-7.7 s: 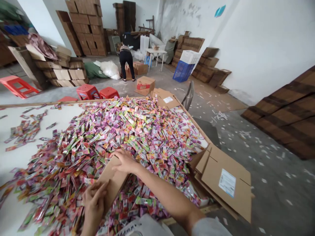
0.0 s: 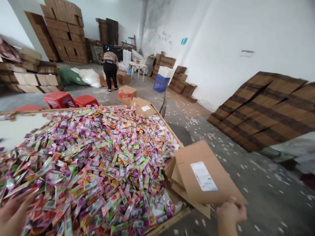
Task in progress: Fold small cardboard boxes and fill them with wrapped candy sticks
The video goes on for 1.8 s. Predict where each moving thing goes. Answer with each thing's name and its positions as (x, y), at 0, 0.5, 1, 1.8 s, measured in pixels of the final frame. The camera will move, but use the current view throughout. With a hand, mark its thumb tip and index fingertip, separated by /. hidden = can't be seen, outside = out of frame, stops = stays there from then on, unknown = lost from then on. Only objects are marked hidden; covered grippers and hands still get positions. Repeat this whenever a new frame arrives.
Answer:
small brown cardboard box with white label: (208, 176) (99, 200) (78, 194) (85, 197)
right hand: (230, 185)/(227, 185) (131, 195)/(121, 184) (98, 178)/(103, 161) (103, 181)/(103, 169)

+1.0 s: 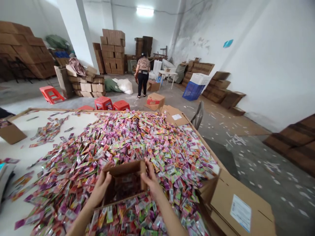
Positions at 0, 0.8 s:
left hand: (113, 172)/(113, 163) (116, 186)/(116, 179)
right hand: (142, 175)/(143, 161) (142, 180)/(141, 169)

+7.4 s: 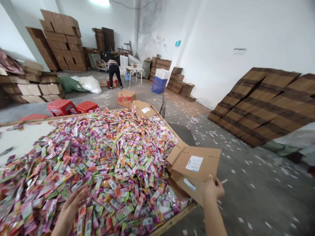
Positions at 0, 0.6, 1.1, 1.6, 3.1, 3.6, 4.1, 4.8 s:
small brown cardboard box with white label: (196, 165) (116, 182) (94, 194) (91, 207) hidden hidden (56, 178) (44, 216)
handful of wrapped candy sticks: hidden hidden hidden hidden (113, 134) (95, 142) (60, 158) (59, 198)
left hand: (85, 189)/(88, 186) (86, 180)/(85, 171) (68, 193)/(76, 178) (65, 225)/(72, 206) unknown
right hand: (212, 172)/(211, 174) (146, 163)/(137, 162) (121, 179)/(113, 178) (112, 184)/(111, 187) (111, 139)/(108, 132) unknown

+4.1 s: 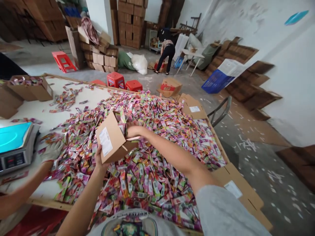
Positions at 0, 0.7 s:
small brown cardboard box with white label: (114, 138) (101, 158)
handful of wrapped candy sticks: (123, 126) (110, 151)
left hand: (102, 145)/(106, 140) (90, 165)/(91, 160)
right hand: (120, 129)/(123, 123) (142, 141)/(139, 131)

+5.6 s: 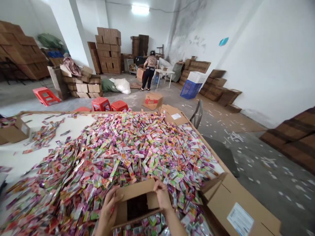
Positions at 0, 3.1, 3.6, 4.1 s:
small brown cardboard box with white label: (136, 203) (78, 179) (82, 177) (86, 176)
left hand: (119, 202)/(122, 196) (67, 195)/(73, 188) unknown
right hand: (153, 188)/(154, 188) (131, 168)/(135, 148) unknown

